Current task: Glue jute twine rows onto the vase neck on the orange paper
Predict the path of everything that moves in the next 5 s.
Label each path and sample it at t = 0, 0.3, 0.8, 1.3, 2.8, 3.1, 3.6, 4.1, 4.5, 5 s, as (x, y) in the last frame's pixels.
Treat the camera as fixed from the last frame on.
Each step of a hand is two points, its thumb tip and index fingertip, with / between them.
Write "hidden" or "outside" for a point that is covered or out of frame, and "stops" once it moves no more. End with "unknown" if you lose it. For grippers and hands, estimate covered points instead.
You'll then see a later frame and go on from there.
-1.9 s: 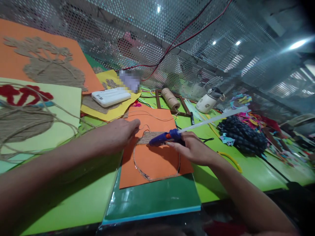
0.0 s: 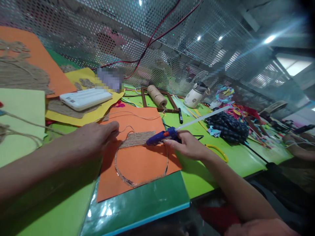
blue hot glue gun: (166, 136) (175, 135) (183, 134) (186, 134) (156, 136) (144, 140) (145, 139) (145, 139) (150, 139) (164, 138)
right hand: (164, 141)/(162, 143) (173, 141)/(176, 145) (179, 139)/(188, 147) (184, 140)/(192, 148) (153, 143)/(159, 149) (140, 148)/(141, 152) (142, 147)/(145, 152) (141, 147)/(140, 151) (145, 148)/(148, 151) (160, 145)/(160, 149)

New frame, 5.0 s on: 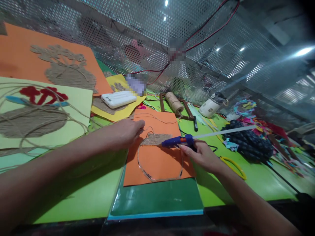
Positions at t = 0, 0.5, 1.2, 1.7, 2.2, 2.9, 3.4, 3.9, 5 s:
blue hot glue gun: (183, 141) (196, 143) (192, 113) (193, 119) stops
loose strand of jute twine: (146, 128) (147, 128) (149, 113) (164, 134) (161, 133) (177, 135) (179, 138) (175, 142) (173, 145)
left hand: (140, 133)/(138, 136) (140, 132)/(136, 134) (141, 103)/(140, 113) (158, 133)/(156, 138) unknown
right hand: (180, 146)/(178, 150) (194, 147)/(195, 157) (190, 116)/(191, 112) (186, 130)/(181, 123) (181, 144)/(179, 149) (183, 138)/(178, 139) (188, 136)/(184, 135) (185, 136)/(182, 139) (181, 146)/(180, 147)

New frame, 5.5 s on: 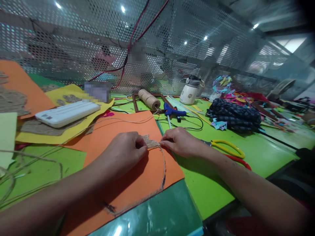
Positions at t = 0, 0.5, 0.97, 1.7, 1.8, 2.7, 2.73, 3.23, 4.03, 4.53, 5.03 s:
loose strand of jute twine: (152, 148) (152, 148) (152, 148) (152, 147) (152, 148) (152, 147) (152, 147) (152, 147) (151, 148) (148, 150) (126, 157)
left hand: (143, 147)/(142, 153) (146, 143)/(146, 148) (144, 146)/(145, 155) (143, 146)/(141, 157) (141, 147)/(140, 158) (140, 152)/(139, 159) (141, 152)/(140, 159) (140, 153)/(143, 157) (139, 153)/(141, 158) (133, 155)/(131, 166) (103, 158)/(106, 168)
right hand: (160, 143)/(160, 146) (163, 145)/(159, 147) (164, 144)/(159, 147) (165, 144)/(159, 147) (166, 144)/(159, 147) (165, 147)/(160, 150) (165, 147)/(160, 150) (165, 143)/(159, 146) (163, 148)/(162, 153) (164, 148)/(163, 155) (165, 149)/(167, 158)

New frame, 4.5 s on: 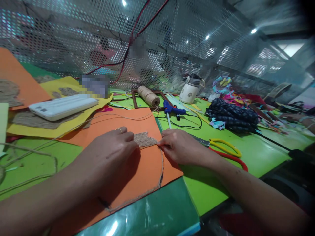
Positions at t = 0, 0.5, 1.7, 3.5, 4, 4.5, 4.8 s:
loose strand of jute twine: (146, 147) (124, 153) (117, 156) stops
left hand: (131, 151)/(129, 162) (101, 153)/(103, 163) (89, 159)/(91, 167) (92, 156)/(93, 165) (90, 160)/(92, 167) stops

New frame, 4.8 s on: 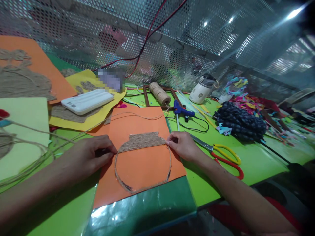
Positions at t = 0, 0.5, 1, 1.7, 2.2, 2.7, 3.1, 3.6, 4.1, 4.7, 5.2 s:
loose strand of jute twine: (132, 149) (131, 150) (132, 150) (129, 151) (128, 151) (127, 152) (127, 152) (127, 152) (125, 153) stops
right hand: (166, 142)/(168, 146) (171, 138)/(170, 140) (174, 139)/(165, 141) (161, 150)/(154, 151) (160, 151)/(151, 151) (157, 153)/(148, 151) (161, 155)/(145, 148) (157, 155)/(143, 150) (146, 152)/(137, 152) (148, 157)/(135, 155) (151, 156)/(131, 152)

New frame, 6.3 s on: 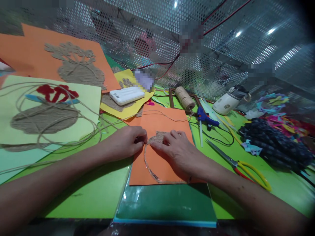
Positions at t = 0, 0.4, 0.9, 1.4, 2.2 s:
right hand: (170, 155)/(151, 146) (182, 146)/(166, 140) (177, 152)/(164, 150) (181, 157)/(163, 148) (178, 149)/(171, 148)

